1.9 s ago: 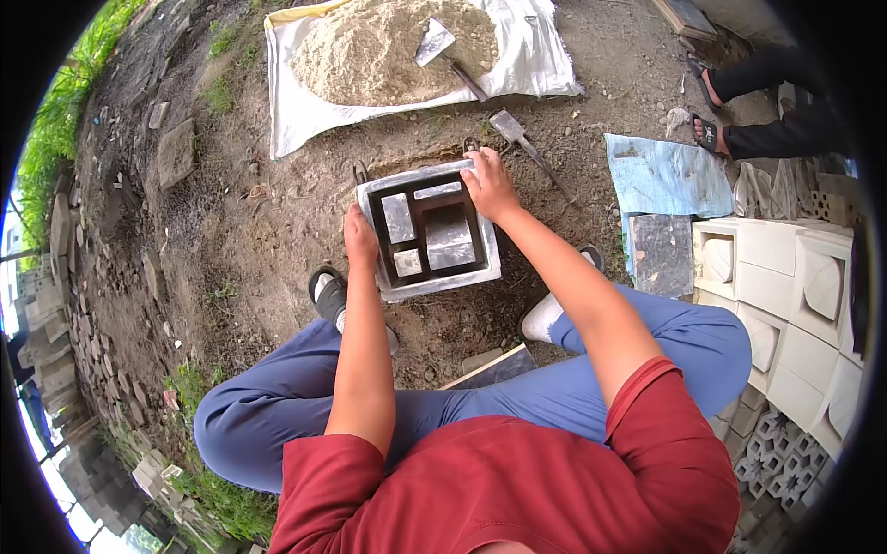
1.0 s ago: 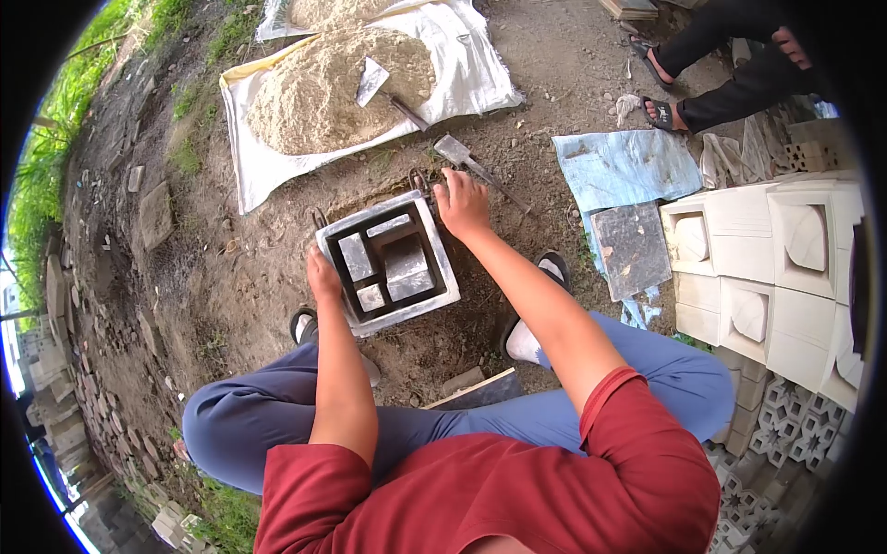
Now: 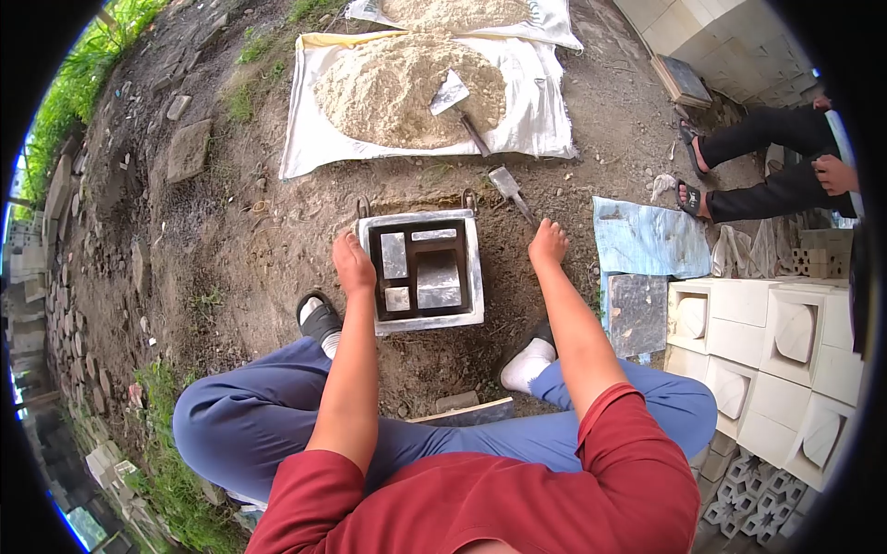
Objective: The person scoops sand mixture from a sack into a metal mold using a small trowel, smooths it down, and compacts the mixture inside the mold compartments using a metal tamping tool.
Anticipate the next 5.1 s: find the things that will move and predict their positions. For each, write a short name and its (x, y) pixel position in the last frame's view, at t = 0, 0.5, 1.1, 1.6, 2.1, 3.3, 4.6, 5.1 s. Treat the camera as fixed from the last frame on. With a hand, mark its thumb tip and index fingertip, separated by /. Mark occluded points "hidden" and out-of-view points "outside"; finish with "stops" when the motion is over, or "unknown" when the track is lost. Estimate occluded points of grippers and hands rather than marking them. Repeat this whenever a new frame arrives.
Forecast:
metal tamping tool with flat head: (524, 208) (512, 198) (483, 168) (376, 218) (365, 242) (376, 240) (381, 249) (364, 247)
right hand: (539, 233)/(546, 225) (520, 212)/(514, 198) (473, 152)/(487, 152) (380, 154)/(374, 173) (331, 201)/(348, 225) (350, 198)/(362, 223) (356, 220)/(369, 242) (333, 222)/(346, 241)

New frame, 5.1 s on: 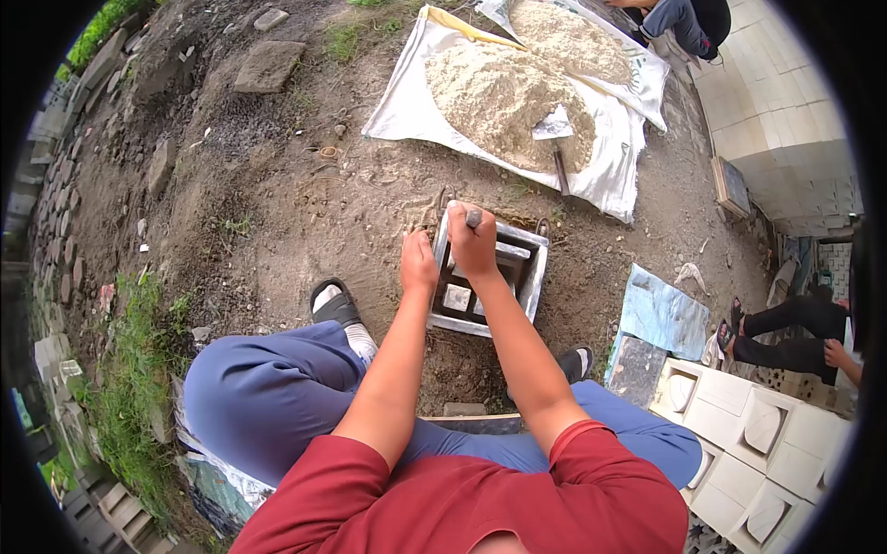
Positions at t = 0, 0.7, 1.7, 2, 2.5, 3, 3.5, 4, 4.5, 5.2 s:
metal tamping tool with flat head: (464, 240) (466, 242) (462, 251) (442, 246) (467, 258) (454, 250) (465, 253) (457, 251) (468, 236) (463, 235)
right hand: (451, 204)/(455, 229) (467, 207)/(466, 236) (459, 218)/(460, 246) (434, 215)/(443, 238) (457, 223)/(460, 249) (446, 216)/(451, 240) (457, 220)/(459, 248) (449, 218)/(453, 243) (462, 186)/(463, 214) (450, 194)/(456, 218)

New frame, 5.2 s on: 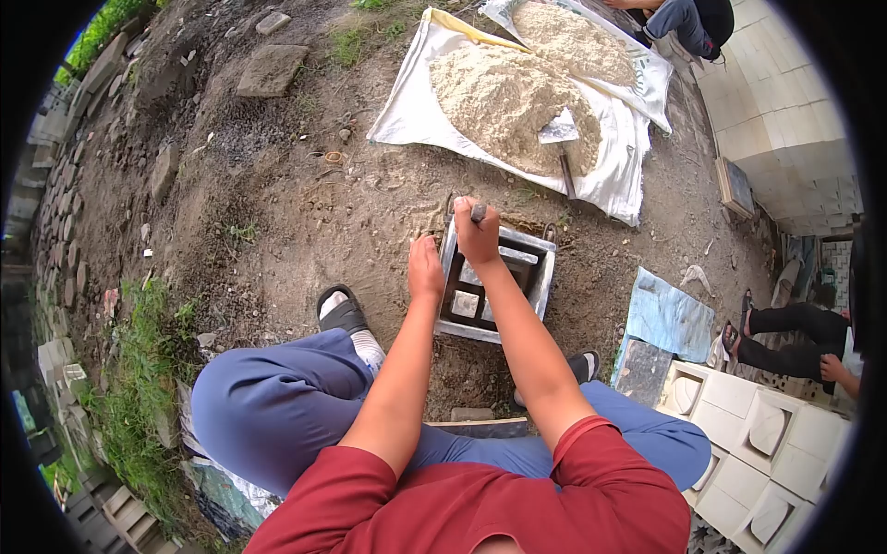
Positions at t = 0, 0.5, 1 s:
metal tamping tool with flat head: (473, 242) (480, 245) (481, 263)
right hand: (459, 201)/(464, 225) (469, 201)/(473, 225) (473, 228)/(476, 255)

